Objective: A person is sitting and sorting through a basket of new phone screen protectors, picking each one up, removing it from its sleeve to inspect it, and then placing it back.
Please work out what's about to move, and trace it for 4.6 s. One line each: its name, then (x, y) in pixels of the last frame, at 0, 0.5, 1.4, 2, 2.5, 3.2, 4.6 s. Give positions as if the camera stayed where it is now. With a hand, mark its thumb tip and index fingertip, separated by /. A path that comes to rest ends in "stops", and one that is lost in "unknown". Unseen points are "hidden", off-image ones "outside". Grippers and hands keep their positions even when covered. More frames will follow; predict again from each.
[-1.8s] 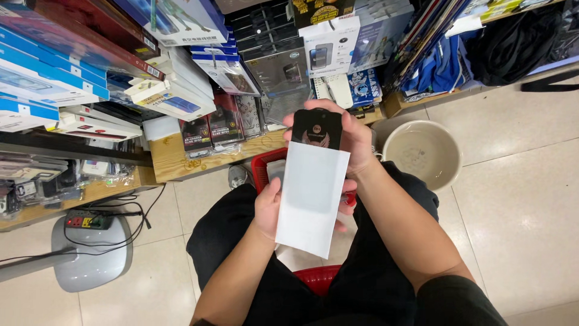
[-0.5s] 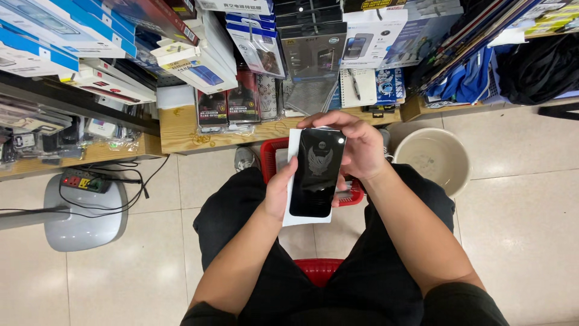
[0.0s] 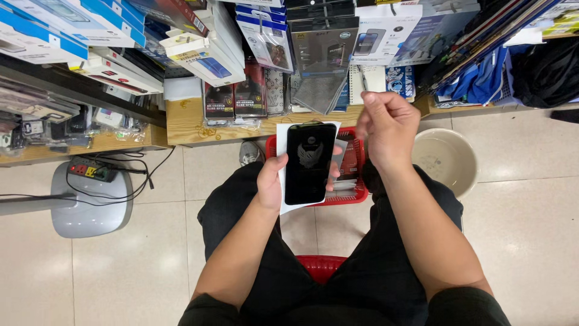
black screen protector with eagle print: (308, 164) (304, 158) (269, 138) (295, 154) (269, 137) (303, 154) (293, 151)
white paper sleeve: (284, 170) (279, 164) (249, 150) (274, 163) (248, 147) (281, 162) (271, 160)
left hand: (285, 149)/(331, 144) (281, 144)/(319, 132) (244, 124)/(281, 113) (276, 136)/(305, 144) (239, 123)/(275, 109) (285, 145)/(306, 128) (264, 132)/(302, 119)
right hand: (368, 93)/(364, 101) (354, 130)/(356, 110) (288, 223)/(269, 188) (297, 182)/(288, 135) (279, 224)/(259, 192) (306, 163)/(304, 112) (288, 202)/(266, 171)

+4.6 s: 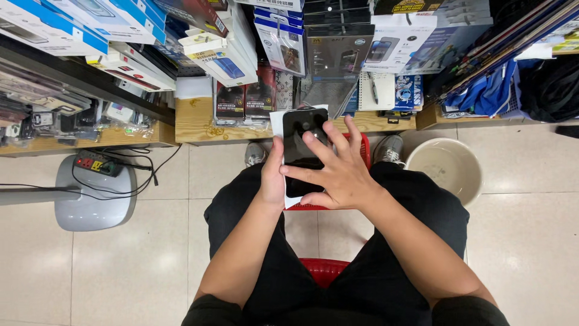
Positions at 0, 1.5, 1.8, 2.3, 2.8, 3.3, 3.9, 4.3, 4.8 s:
black screen protector with eagle print: (305, 152) (314, 157) (311, 158) (283, 135) (275, 128) (301, 145) (297, 143) (286, 141) (275, 128)
white paper sleeve: (282, 160) (293, 164) (293, 166) (274, 157) (261, 146) (280, 152) (276, 150) (265, 147) (271, 151)
left hand: (277, 132)/(315, 121) (301, 134)/(328, 132) (302, 134)/(321, 131) (269, 119)/(293, 116) (249, 112)/(277, 94) (281, 126)/(310, 114) (279, 120)/(303, 118) (260, 116)/(294, 104) (246, 116)/(271, 104)
right hand: (299, 202)/(279, 171) (333, 154)/(325, 105) (326, 158)/(322, 103) (308, 208)/(294, 153) (317, 208)/(301, 167) (329, 142)/(321, 101) (341, 137)/(315, 109) (327, 147)/(304, 122) (338, 153)/(310, 141)

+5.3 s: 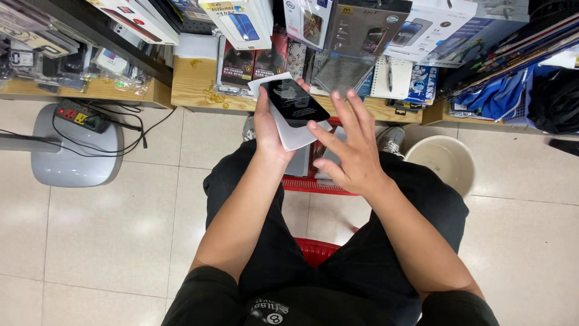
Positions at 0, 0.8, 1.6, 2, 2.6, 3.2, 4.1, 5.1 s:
black screen protector with eagle print: (295, 102) (301, 105) (324, 119) (345, 132) (361, 131) (360, 133) (398, 112) (385, 119)
white paper sleeve: (289, 129) (295, 131) (311, 123) (330, 124) (348, 123) (347, 122) (317, 118) (319, 146)
left hand: (264, 85)/(298, 80) (271, 87)/(306, 82) (312, 101)/(312, 70) (353, 139)/(333, 74) (366, 166)/(349, 90) (364, 162)/(345, 89) (348, 174)/(308, 83) (356, 152)/(329, 115)
right hand: (314, 165)/(306, 125) (314, 175)/(311, 131) (334, 172)/(322, 132) (362, 163)/(339, 120) (387, 133)/(364, 97) (359, 132)/(360, 95) (441, 143)/(443, 67) (473, 108)/(423, 87)

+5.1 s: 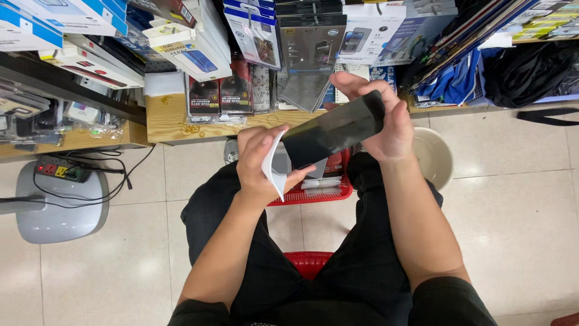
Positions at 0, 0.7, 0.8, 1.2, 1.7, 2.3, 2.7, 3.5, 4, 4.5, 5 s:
black screen protector with eagle print: (333, 129) (346, 126) (347, 127) (349, 129) (347, 121) (350, 129) (380, 121) (391, 115) (341, 116) hidden hidden
white paper sleeve: (275, 165) (294, 153) (293, 152) (303, 161) (295, 141) (324, 187) (321, 161) (316, 174) (329, 169) (307, 157) (298, 142)
left hand: (315, 163)/(274, 137) (320, 154)/(290, 124) (320, 157)/(290, 124) (327, 161)/(300, 136) (325, 157)/(298, 122) (313, 159)/(348, 154) (316, 142)/(326, 151) (323, 168)/(316, 167) (330, 154)/(328, 154) (312, 141)/(307, 147) (297, 131)/(299, 127)
right hand: (408, 106)/(363, 94) (441, 97)/(372, 95) (439, 96)/(370, 94) (437, 90)/(371, 86) (437, 86)/(365, 73) (419, 89)/(342, 68) (441, 81)/(367, 69) (453, 73)/(387, 63) (374, 82)/(334, 90) (328, 120)/(309, 120) (316, 124)/(312, 96)

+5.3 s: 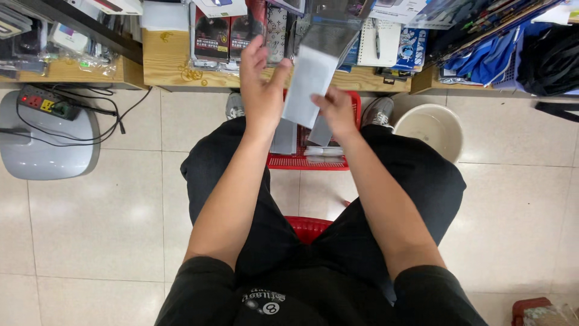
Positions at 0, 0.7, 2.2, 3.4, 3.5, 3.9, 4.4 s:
white paper sleeve: (308, 87) (283, 133) (282, 146) stops
white paper sleeve: (321, 131) (321, 131) (297, 70) (296, 83) (296, 84) (304, 102) (340, 156)
black screen protector with eagle print: hidden hidden hidden (296, 17) (297, 17) (321, 32) (396, 83)
left hand: (286, 60)/(261, 39) (274, 63)/(258, 44) (295, 60)/(300, 70) (274, 53)/(331, 60) (278, 56)/(333, 65) (290, 69)/(338, 86) (344, 122)/(381, 146)
right hand: (312, 96)/(311, 90) (292, 140)/(295, 132) (302, 108)/(302, 108) (301, 120)/(293, 117) (302, 119)/(294, 118) (363, 74)/(349, 59) (450, 73)/(410, 29)

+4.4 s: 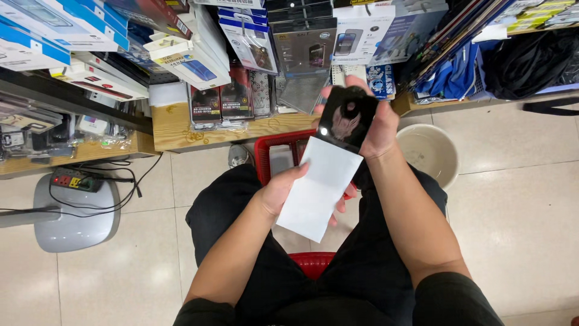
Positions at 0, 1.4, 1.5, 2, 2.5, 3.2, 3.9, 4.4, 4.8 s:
white paper sleeve: (318, 188) (271, 170) (270, 166) (270, 143) (270, 165) (235, 156) (259, 159) (233, 149) (242, 167)
black screen protector with eagle print: (346, 120) (289, 152) (288, 149) (290, 145) (289, 144) (243, 126) (277, 141) (250, 131) (247, 133)
left hand: (310, 159)/(348, 174) (264, 137)/(312, 133) (267, 138)/(309, 131) (278, 143)/(299, 127) (267, 134)/(299, 125) (214, 118)/(253, 104) (249, 125)/(282, 118) (222, 117)/(262, 104) (218, 116)/(262, 104)
right hand: (386, 105)/(347, 77) (343, 81)/(344, 114) (342, 95)/(354, 120) (323, 115)/(319, 87) (305, 152)/(294, 103) (273, 207)/(253, 175) (279, 186)/(262, 145) (272, 216)/(248, 186) (286, 196)/(265, 164)

